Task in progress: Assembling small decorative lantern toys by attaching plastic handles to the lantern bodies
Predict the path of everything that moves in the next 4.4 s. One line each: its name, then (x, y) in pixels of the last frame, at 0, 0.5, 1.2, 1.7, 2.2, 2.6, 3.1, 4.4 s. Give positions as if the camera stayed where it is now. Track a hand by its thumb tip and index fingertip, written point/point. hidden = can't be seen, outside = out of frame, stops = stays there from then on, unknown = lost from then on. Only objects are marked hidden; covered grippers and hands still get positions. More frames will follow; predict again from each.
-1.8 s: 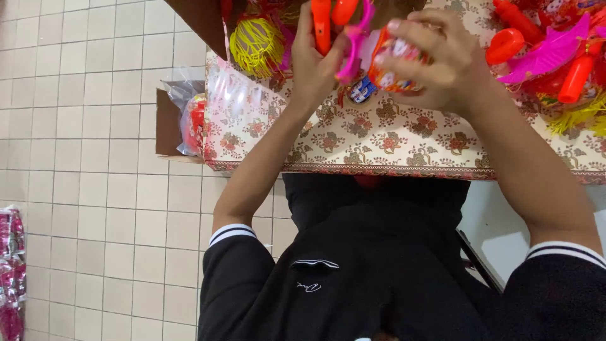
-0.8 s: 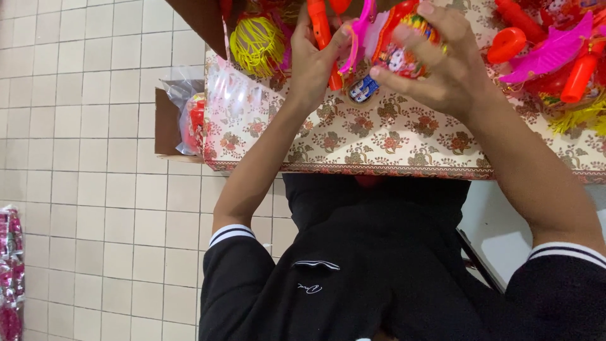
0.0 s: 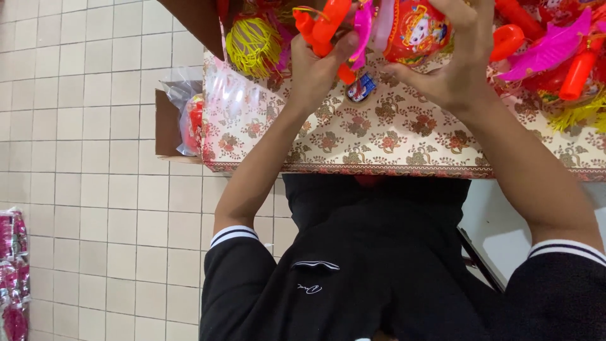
red toy lantern with pink roof and handle: (413, 30) (408, 36) (409, 39) (413, 40) (416, 32) (409, 42) (408, 54) (407, 55)
left hand: (357, 38)/(359, 15) (349, 38)/(349, 49) (350, 42)/(351, 56) (354, 43)/(359, 28) (371, 49)/(358, 11) (358, 44)/(359, 28) (364, 55)/(367, 35) (367, 55)/(371, 40)
right hand: (378, 64)/outside (392, 56)/(415, 35) (378, 77)/(419, 26) (385, 80)/outside (407, 66)/outside (385, 79)/(420, 45) (427, 16)/(401, 21) (428, 11)/(399, 31)

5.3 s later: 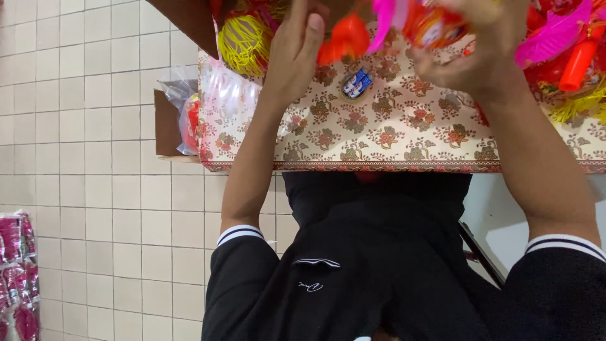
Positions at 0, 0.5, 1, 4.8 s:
red toy lantern with pink roof and handle: (431, 23) (394, 41) (393, 36) hidden
left hand: (317, 21)/outside (347, 48)/(346, 38) (351, 51)/(347, 49) outside
right hand: (416, 37)/(435, 4) (386, 77)/(407, 49) (402, 60)/outside outside

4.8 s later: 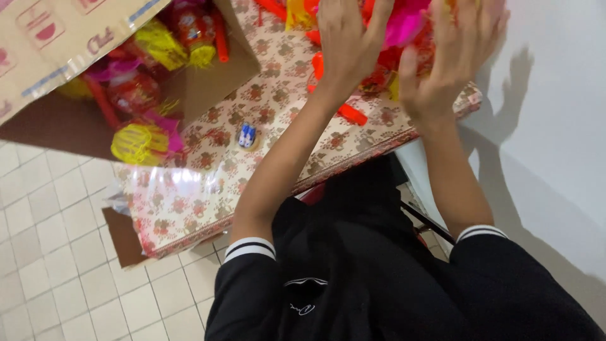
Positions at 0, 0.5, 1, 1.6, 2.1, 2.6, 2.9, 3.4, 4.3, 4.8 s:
red toy lantern with pink roof and handle: hidden hidden hidden hidden hidden (257, 67) (260, 59) (288, 56) stops
red toy lantern with pink roof and yellow tassel: (146, 139) (146, 139) (146, 139) (146, 139) (146, 139) (146, 139) (146, 139) (149, 152) (89, 163) (145, 167)
orange plastic handle tube: hidden hidden hidden hidden hidden hidden hidden hidden (263, 91) (253, 115)
left hand: outside (390, 32)/outside (392, 30)/outside (366, 36)/outside (300, 66)/(290, 29) (245, 98)/(243, 79) (224, 107)/(225, 99) (167, 160)/(127, 145) (67, 200)/(53, 180) (117, 182)/(108, 170)
right hand: (411, 41)/outside (393, 19)/outside (384, 32)/outside (374, 45)/(395, 13) (297, 100)/(294, 86) (259, 85)/(250, 72) (264, 97)/(264, 79) (242, 121)/(250, 110) (250, 103)/(265, 96) (253, 115)/(272, 109)

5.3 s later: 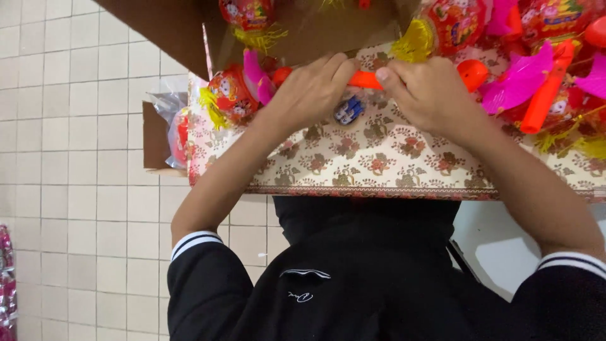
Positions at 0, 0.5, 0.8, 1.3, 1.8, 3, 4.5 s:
orange plastic handle tube: (371, 81) (377, 86) (377, 94) (379, 91) (378, 91) (383, 72) (348, 78)
pair of blue and white batteries: (347, 111) (347, 111) (347, 111) (347, 111) (347, 111) (347, 111) (365, 96)
left hand: (360, 88)/(348, 75) (354, 88)/(348, 82) (353, 86)/(361, 80) (365, 93)/(359, 79) (368, 96)/(354, 81) (348, 77)/(341, 85) (355, 86)/(359, 50)
right hand: (380, 71)/(392, 97) (366, 98)/(382, 73) (379, 95)/(395, 103) (371, 100)/(373, 75) (372, 96)/(381, 80) (382, 77)/(385, 81) (370, 93)/(375, 85)

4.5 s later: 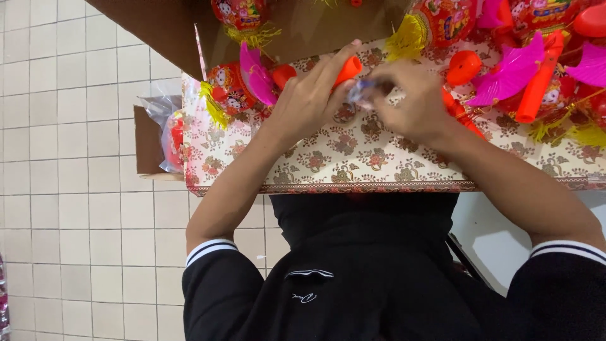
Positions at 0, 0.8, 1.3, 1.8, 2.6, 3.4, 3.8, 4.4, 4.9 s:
orange plastic handle tube: (343, 73) (347, 82) (351, 86) (357, 96) (402, 65) (380, 70) (384, 69) (384, 76) (385, 63)
pair of blue and white batteries: (361, 91) (372, 80) (390, 88) (370, 96) (420, 37) hidden hidden hidden hidden
left hand: (351, 80)/(354, 44) (348, 86)/(360, 67) (339, 82)/(362, 74) (357, 93)/(368, 85) (332, 83)/(336, 75) (348, 81)/(344, 58) (347, 85)/(348, 68) (350, 82)/(350, 67) (345, 73)/(343, 55)
right hand: (365, 88)/(369, 80) (378, 83)/(385, 77) (386, 101)/(414, 89) (369, 107)/(374, 98) (396, 78)/(400, 62) (387, 80)/(382, 59) (388, 74)/(377, 57) (381, 78)/(384, 69) (394, 60)/(398, 47)

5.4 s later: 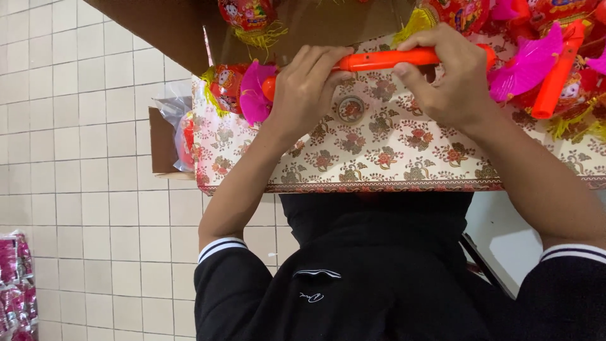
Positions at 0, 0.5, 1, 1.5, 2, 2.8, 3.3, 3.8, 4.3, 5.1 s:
red toy lantern with pink roof and yellow tassel: (232, 88) (232, 88) (232, 88) (232, 88) (232, 88) (313, 65) (328, 62) (332, 64) (338, 59) (330, 53)
orange plastic handle tube: (393, 60) (391, 58) (384, 62) (378, 72) (380, 91) (414, 44) (432, 41) (434, 29) (432, 34) (427, 35)
left hand: (350, 69)/(348, 51) (349, 68)/(345, 51) (353, 70)/(347, 53) (361, 78)/(351, 63) (351, 80)/(360, 77) (336, 82)/(302, 22) (313, 60)/(311, 25) (306, 61)/(298, 42) (332, 71)/(308, 23) (357, 76)/(309, 26)
right hand: (399, 62)/(405, 47) (393, 62)/(400, 43) (390, 63)/(392, 46) (385, 70)/(392, 70) (385, 85)/(393, 109) (419, 30)/(401, 46) (432, 28)/(413, 13) (438, 42)/(418, 49) (441, 27)/(419, 61) (436, 27)/(422, 50)

